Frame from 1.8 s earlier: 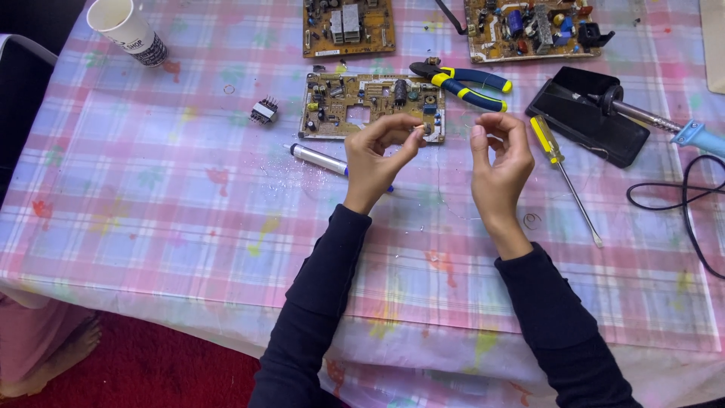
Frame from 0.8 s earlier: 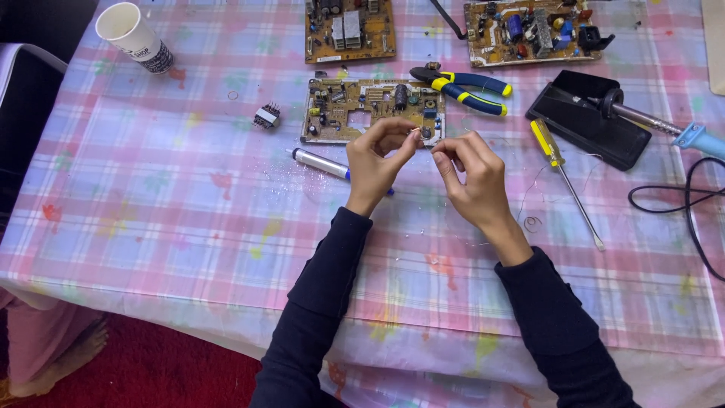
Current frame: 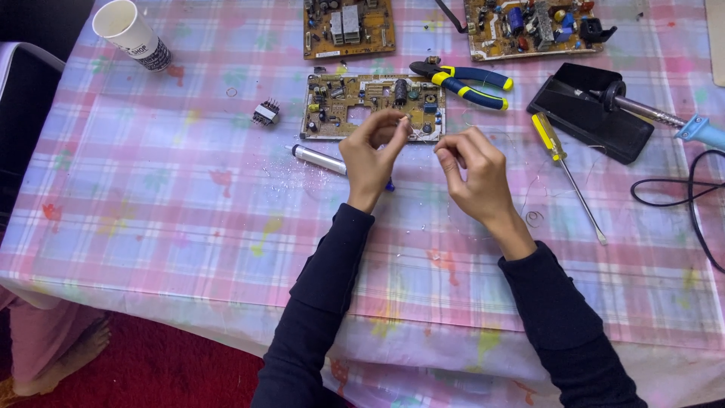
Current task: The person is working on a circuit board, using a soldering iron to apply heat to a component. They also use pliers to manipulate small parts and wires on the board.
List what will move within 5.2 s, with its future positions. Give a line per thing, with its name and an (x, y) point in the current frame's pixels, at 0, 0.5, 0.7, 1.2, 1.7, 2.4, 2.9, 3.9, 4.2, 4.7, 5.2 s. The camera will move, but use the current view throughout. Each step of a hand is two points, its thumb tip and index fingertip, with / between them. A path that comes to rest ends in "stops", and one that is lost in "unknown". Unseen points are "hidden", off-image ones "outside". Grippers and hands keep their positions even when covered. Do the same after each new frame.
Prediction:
small copper coil component: (406, 119) (429, 128) (435, 135) (435, 140) (443, 147) (443, 157) (435, 137) (432, 163) (427, 130) (434, 136) (436, 134)
thin copper wire strand: (437, 148) (446, 125) (442, 138) (445, 140) (461, 140) (448, 150) (441, 149) (464, 135) (437, 121) (453, 115) (454, 124)
left hand: (410, 124)/(406, 114) (428, 134)/(423, 121) (432, 138)/(429, 122) (432, 142)/(430, 133) (439, 149)/(439, 136) (439, 160)/(440, 149) (429, 145)/(428, 130) (434, 167)/(434, 157) (424, 141)/(423, 137) (432, 144)/(431, 146) (431, 139)/(433, 140)
right hand: (440, 145)/(439, 149) (449, 138)/(443, 121) (441, 143)/(438, 131) (448, 138)/(444, 142) (463, 135)/(458, 139) (445, 145)/(443, 140) (441, 149)/(443, 148) (468, 135)/(469, 133) (448, 140)/(434, 120) (441, 140)/(432, 121) (442, 138)/(439, 131)

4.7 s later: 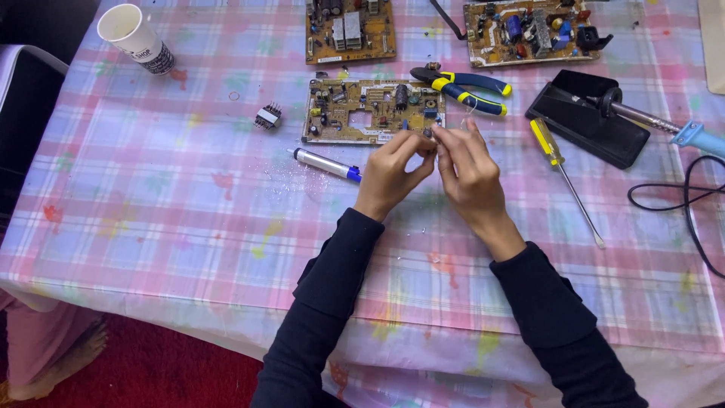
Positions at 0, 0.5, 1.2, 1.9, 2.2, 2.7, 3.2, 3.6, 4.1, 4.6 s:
small copper coil component: (434, 141) (436, 139) (423, 131) (403, 123) (409, 125) (422, 129) (431, 129) (440, 144) (448, 158) (423, 132)
thin copper wire strand: (453, 120) (454, 128) (498, 124) (539, 119) (548, 178) (493, 157) (438, 136) (451, 136) (469, 122) (456, 130)
left hand: (432, 148)/(431, 150) (431, 143)/(433, 144) (422, 134)/(420, 131) (402, 126)/(399, 121) (407, 128)/(404, 125) (420, 130)/(417, 127) (427, 133)/(424, 128) (439, 147)/(438, 142) (446, 161)/(445, 152) (420, 133)/(420, 129)
right hand: (441, 144)/(432, 125) (442, 142)/(439, 136) (452, 150)/(453, 132) (551, 129)/(552, 100) (559, 131)/(565, 110) (440, 139)/(433, 108) (437, 135)/(437, 132) (448, 132)/(448, 133) (467, 124)/(466, 124) (465, 128)/(469, 114)

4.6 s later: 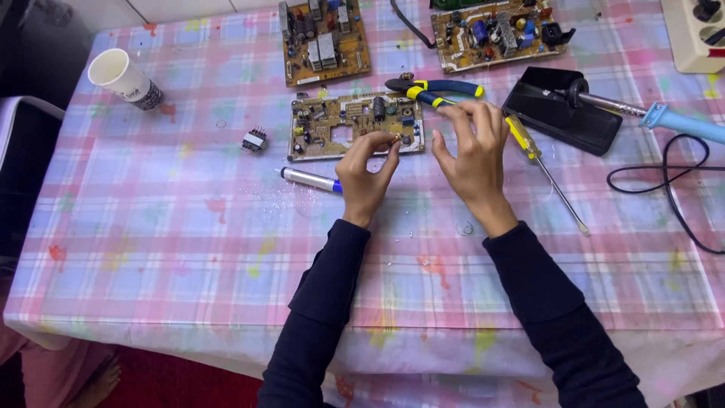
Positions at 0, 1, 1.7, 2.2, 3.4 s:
thin copper wire strand: (431, 134) (410, 150) (435, 135) (412, 145) hidden
right hand: (439, 132)/(440, 119) (410, 149)/(410, 147) (440, 137)/(436, 130) (412, 145)/(411, 144) (437, 132)/(431, 122)

